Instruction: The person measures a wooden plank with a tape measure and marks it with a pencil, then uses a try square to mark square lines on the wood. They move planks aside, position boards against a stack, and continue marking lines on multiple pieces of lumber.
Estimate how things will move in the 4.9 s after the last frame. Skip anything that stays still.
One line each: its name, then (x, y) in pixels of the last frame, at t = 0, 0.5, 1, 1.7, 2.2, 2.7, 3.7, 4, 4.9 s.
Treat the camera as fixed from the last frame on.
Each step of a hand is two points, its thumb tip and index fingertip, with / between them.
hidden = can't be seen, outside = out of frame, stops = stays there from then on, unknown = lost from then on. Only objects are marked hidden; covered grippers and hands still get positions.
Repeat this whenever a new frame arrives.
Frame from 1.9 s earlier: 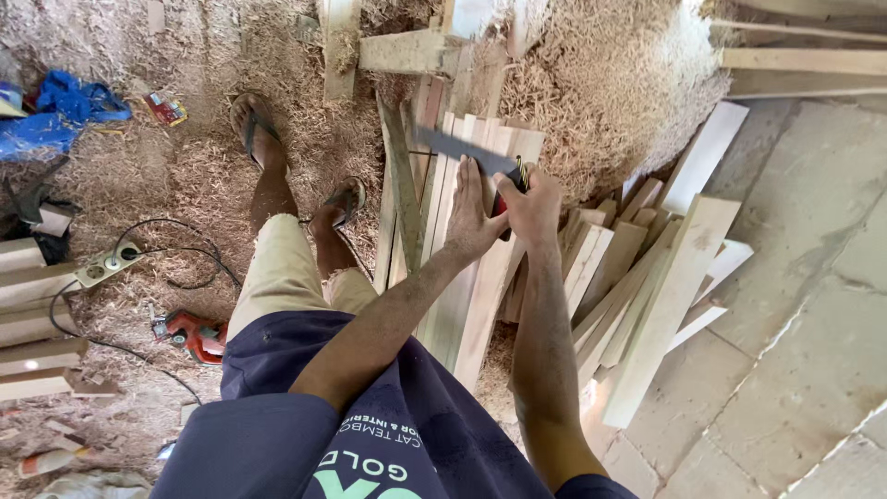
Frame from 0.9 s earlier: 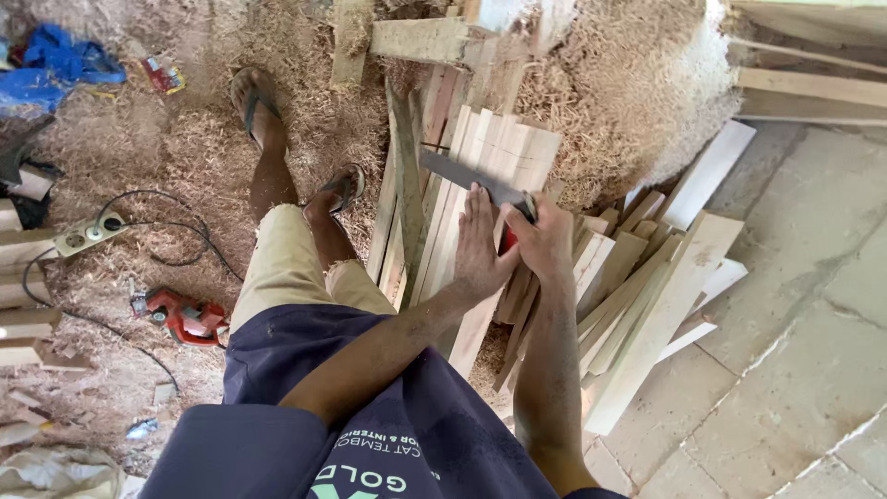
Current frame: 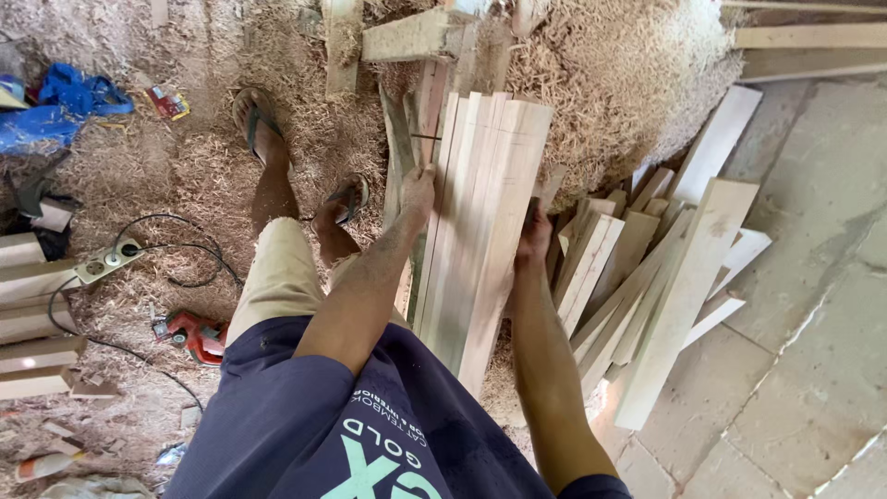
try square with red and black handle: (532, 212) hidden hidden (480, 157) (468, 145) (466, 143) (468, 141) (470, 137) (455, 130)
bunch of long pale wooden planks: (468, 243) (467, 243) (456, 240) (452, 231) stops
left hand: (437, 142)/(434, 145) (435, 152)/(442, 154) (415, 150)/(419, 157) (458, 210)/(417, 173) (508, 209)/(455, 140) (508, 212)/(452, 140) (514, 206)/(450, 137) (515, 207)/(453, 133) (512, 192)/(445, 112)
right hand: (549, 177)/(528, 170) (504, 173)/(488, 162) (508, 172)/(485, 166) (523, 174)/(522, 184) (487, 160)/(505, 171) (489, 157)/(503, 172) (497, 155)/(503, 173) (558, 133)/(546, 134) (393, 96)/(400, 107)

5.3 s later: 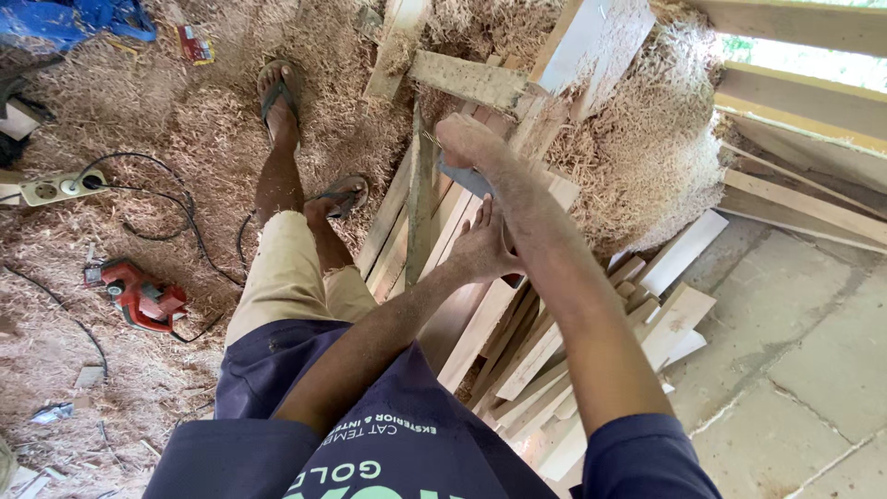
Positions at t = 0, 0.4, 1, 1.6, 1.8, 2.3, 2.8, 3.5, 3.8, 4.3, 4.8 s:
try square with red and black handle: (478, 183) (510, 207) (507, 206) (510, 208) (510, 207) (508, 212) (486, 238) (496, 232) stops
yellow and black striped pencil: hidden hidden hidden hidden hidden (532, 238) (506, 270) (527, 261) stops
left hand: (549, 276)/(501, 184) (541, 276)/(499, 186) (544, 276)/(498, 186) (537, 278)/(494, 191) (533, 277)/(492, 193) (529, 291)/(494, 206) (501, 302)/(474, 237) (510, 290)/(480, 230) stops
right hand: (448, 151)/(444, 151) (502, 182)/(501, 192) (459, 156)/(469, 172) (474, 167)/(475, 179) (545, 205)/(556, 228) (512, 238)/(515, 248) (492, 265)/(492, 283) (503, 257)/(503, 264) stops

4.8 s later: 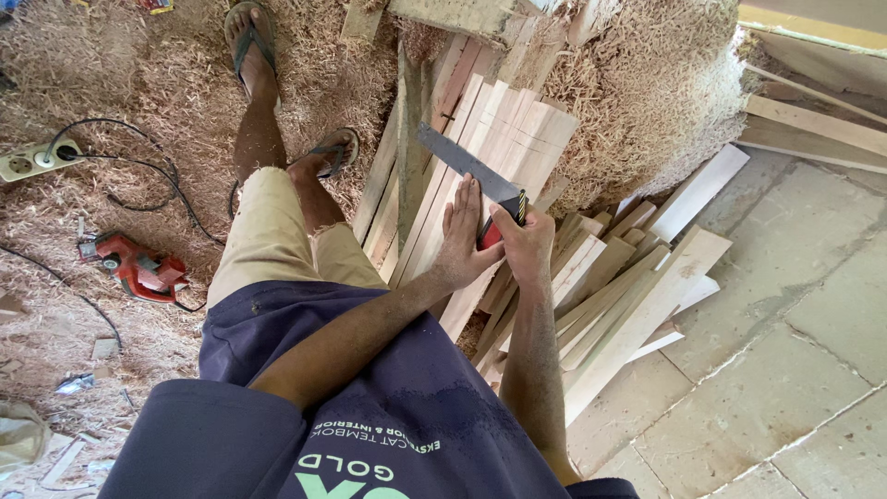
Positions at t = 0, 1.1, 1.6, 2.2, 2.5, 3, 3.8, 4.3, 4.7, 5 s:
try square with red and black handle: (489, 180) (470, 163) (445, 139) (495, 198) (486, 180) (483, 178) (484, 179) (484, 177) (474, 168) (462, 165)
yellow and black striped pencil: (523, 207) hidden (542, 87) (515, 237) (507, 212) (498, 203) (497, 202) hidden hidden hidden
left hand: (511, 244)/(473, 178) (507, 235)/(456, 159) (483, 189)/(455, 156) (506, 276)/(478, 211) (513, 243)/(478, 173) (516, 234)/(480, 170) (514, 232)/(476, 167) (521, 237)/(464, 156) (530, 243)/(472, 146) (531, 248)/(478, 142)
right hand: (497, 206)/(496, 217) (517, 119)/(519, 146) (526, 96)/(523, 121) (499, 228)/(508, 242) (496, 205)/(499, 209) (488, 198)/(486, 209) (487, 196)/(486, 198) (569, 165)/(552, 176) (428, 116)/(428, 118) (432, 125)/(427, 129)

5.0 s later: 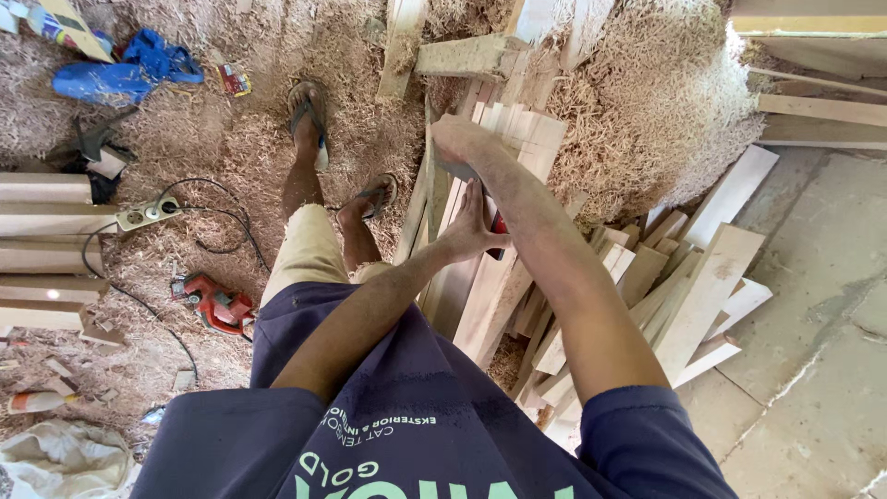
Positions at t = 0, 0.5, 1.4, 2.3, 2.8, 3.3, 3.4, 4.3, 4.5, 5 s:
try square with red and black handle: (468, 175) (479, 180) (490, 186) stops
yellow and black striped pencil: hidden hidden hidden (512, 212) (520, 214) (520, 213) (520, 212) (507, 123) (445, 129) (456, 139)
left hand: (538, 244)/(484, 156) (537, 243)/(480, 161) (538, 245)/(477, 167) (520, 245)/(476, 178) (523, 248)/(478, 182) (527, 246)/(479, 182) (526, 246)/(480, 182) (530, 247)/(476, 180) (535, 248)/(478, 174) (536, 245)/(478, 172)
right hand: (442, 145)/(439, 150) (449, 152)/(450, 156) (452, 160)/(457, 162) (494, 203)/(509, 207) (497, 203)/(496, 211) (497, 202)/(496, 210) (496, 201)/(496, 210) (488, 126)/(490, 150) (438, 146)/(443, 158) (466, 158)/(470, 168)

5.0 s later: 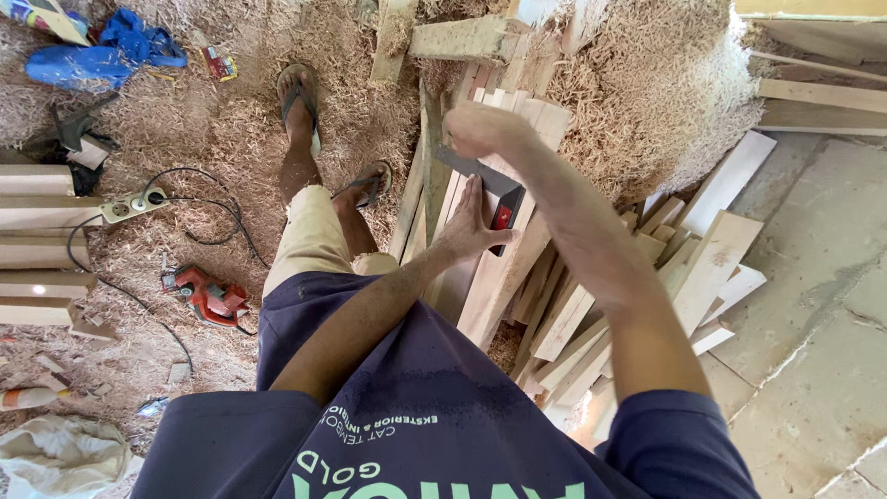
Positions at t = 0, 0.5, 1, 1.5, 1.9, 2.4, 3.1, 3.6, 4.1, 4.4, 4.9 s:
try square with red and black handle: (491, 177) (463, 162) (489, 179) (469, 165) (474, 170) (489, 182) (488, 183) (490, 185) (466, 225) (441, 259) (406, 332)
yellow and black striped pencil: (457, 124) (469, 135) (481, 146) hidden hidden hidden hidden hidden (564, 225) (520, 288) (418, 385)
left hand: (539, 233)/(478, 158) (535, 235)/(481, 157) (535, 236)/(477, 164) (529, 236)/(476, 157) (533, 237)/(479, 156) (536, 240)/(481, 160) (536, 240)/(479, 162) (528, 241)/(474, 171) (468, 280)/(462, 256) (437, 300)/(429, 272) (389, 340)/(396, 322)
right hand: (467, 143)/(471, 154) (432, 131)/(430, 129) (472, 171)/(499, 173) (422, 134)/(432, 128) (405, 133)/(423, 132) (434, 145)/(450, 146) (446, 151)/(452, 153) (453, 159)/(471, 168) (555, 229)/(558, 211) (510, 286)/(517, 302) (412, 382)/(397, 399)

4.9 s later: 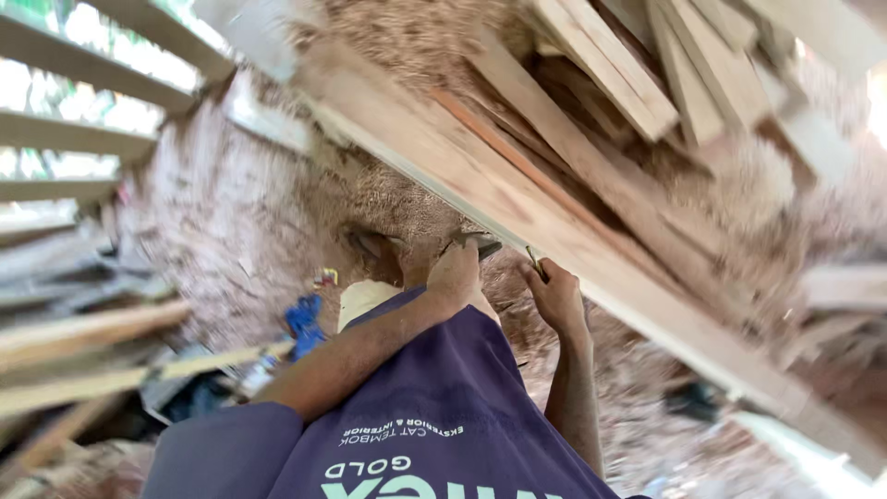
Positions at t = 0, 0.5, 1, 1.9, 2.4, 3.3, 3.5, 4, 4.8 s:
try square with red and black handle: (481, 247) (568, 371) (681, 401) (696, 404) (701, 409) (691, 397) (697, 403) stops
yellow and black striped pencil: (535, 262) (561, 439) (595, 445) (654, 456) (671, 440) (665, 419) (666, 418) (658, 414) (676, 424)
left hand: (477, 266)/(467, 252) (561, 370)/(568, 353) (669, 396)/(680, 391) (685, 400)/(697, 395) (690, 403)/(701, 399) (679, 390)/(694, 388) (686, 395)/(699, 393) stops
right hand: (524, 266)/(538, 286) (558, 442)/(550, 443) (599, 472)/(581, 459) (658, 458)/(656, 454) (673, 447)/(671, 440) (671, 425)/(672, 421) (676, 419)/(674, 413) (668, 417)/(668, 414) (682, 422)/(680, 416)

